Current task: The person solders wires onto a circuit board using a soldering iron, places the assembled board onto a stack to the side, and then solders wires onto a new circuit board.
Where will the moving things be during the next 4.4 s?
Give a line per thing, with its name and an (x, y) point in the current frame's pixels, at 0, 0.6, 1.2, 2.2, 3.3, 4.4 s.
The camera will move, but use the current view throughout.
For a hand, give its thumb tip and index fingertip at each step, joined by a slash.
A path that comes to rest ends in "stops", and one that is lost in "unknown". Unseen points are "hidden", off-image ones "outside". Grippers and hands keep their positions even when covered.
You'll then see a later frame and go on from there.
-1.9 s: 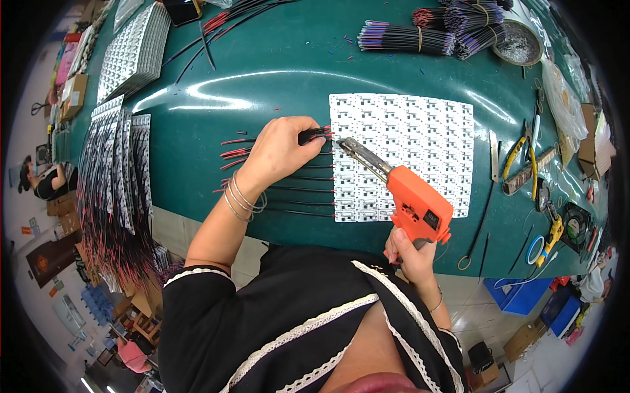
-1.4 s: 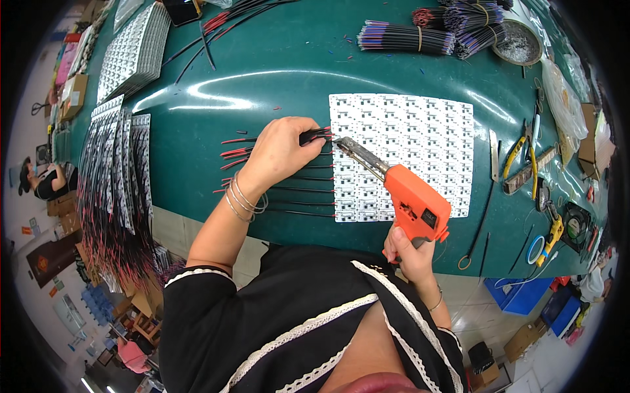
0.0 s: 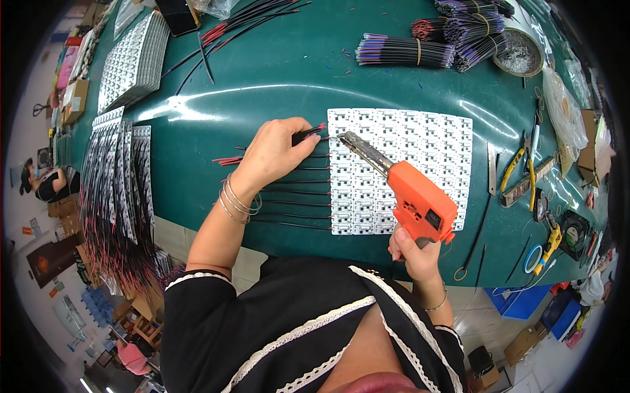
orange soldering gun: (416, 196) (407, 193) (414, 197) (419, 196) (571, 284) (544, 150)
handful of black and red wires: (300, 136) (303, 137) (303, 137) (306, 138) (291, 119) (246, 58)
left hand: (314, 139)/(305, 136) (317, 140)/(307, 137) (317, 141)/(309, 137) (316, 143)/(308, 139) (308, 121)/(305, 129) (265, 53)/(272, 43)
right hand: (399, 229)/(397, 222) (393, 224)/(393, 221) (397, 228)/(394, 214) (400, 228)/(397, 217) (547, 294)/(558, 258) (520, 178)/(517, 140)

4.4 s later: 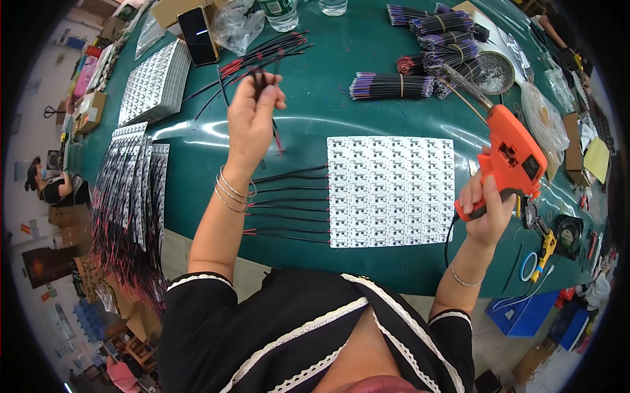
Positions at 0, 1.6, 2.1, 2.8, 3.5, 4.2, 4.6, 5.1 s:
orange soldering gun: (512, 149) (403, 197) (399, 195) (404, 199) (401, 199) (413, 188) (406, 182) (402, 181)
handful of black and red wires: (262, 90) (305, 153) (305, 153) (307, 151) (308, 150) (303, 140) stops
left hand: (277, 87)/(283, 80) (318, 156)/(311, 154) (318, 155)/(311, 154) (319, 153)/(314, 152) (320, 153)/(315, 152) (316, 146)/(313, 142) (315, 140)/(310, 136) (319, 141)/(312, 141)
right hand: (492, 177)/(487, 147) (392, 224)/(386, 213) (388, 223)/(385, 222) (391, 226)/(386, 213) (388, 226)/(383, 219) (401, 215)/(394, 204) (394, 210)/(388, 196) (390, 208)/(386, 201)

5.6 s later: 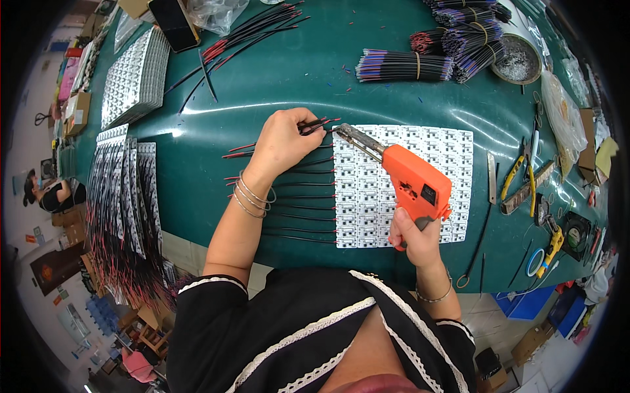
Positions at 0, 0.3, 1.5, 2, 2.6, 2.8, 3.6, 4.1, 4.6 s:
orange soldering gun: (411, 177) (413, 181) (439, 186) (457, 226) (426, 283) (421, 284) (414, 279) (417, 281) (423, 286)
handful of black and red wires: (305, 128) (305, 128) (308, 123) (301, 113) (328, 237) (329, 236) (333, 237) stops
left hand: (319, 132)/(313, 131) (322, 130)/(312, 129) (319, 128)/(312, 124) (316, 119)/(317, 108) (337, 235)/(339, 232) (337, 234)/(340, 231) (336, 236)/(341, 233) stops
right hand: (398, 209)/(393, 201) (401, 212)/(395, 198) (422, 216)/(413, 198) (436, 251)/(430, 228) (408, 307)/(407, 299) (404, 308)/(403, 298) (400, 301)/(400, 293) (403, 305)/(402, 299) (409, 309)/(406, 304)

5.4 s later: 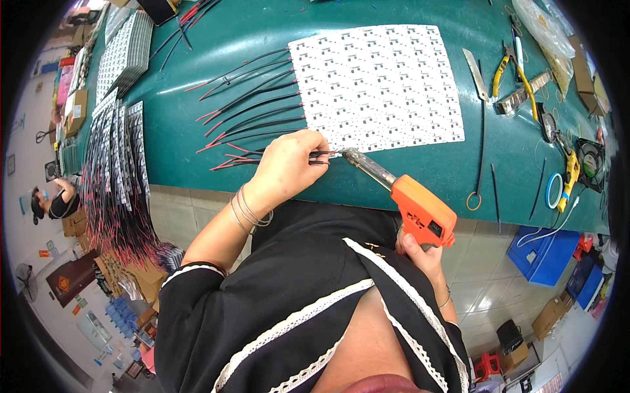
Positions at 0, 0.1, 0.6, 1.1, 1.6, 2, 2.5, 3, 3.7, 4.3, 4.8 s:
orange soldering gun: (417, 206) (419, 207) (433, 201) (429, 195) (420, 192) (415, 192) (421, 192) (428, 190) (436, 179) (427, 176) (419, 176)
handful of black and red wires: (315, 157) (316, 158) (305, 154) (304, 144) (310, 143) (313, 145) (312, 143) (315, 143) (292, 134) (313, 128) (321, 129)
left hand: (321, 158)/(322, 151) (321, 157)/(321, 152) (315, 157)/(318, 146) (316, 144)/(316, 136) (321, 142)/(318, 138) (322, 144)/(321, 139) (322, 141)/(319, 137) (324, 142)/(322, 138) (308, 135)/(307, 126) (317, 129)/(316, 124) (322, 129)/(322, 125)
right hand: (403, 236)/(403, 227) (405, 236)/(405, 226) (419, 231)/(411, 221) (413, 228)/(411, 228) (407, 225)/(403, 212) (403, 224)/(400, 216) (410, 225)/(405, 204) (417, 222)/(409, 207) (421, 213)/(415, 188) (414, 212)/(409, 189) (409, 208)/(403, 192)

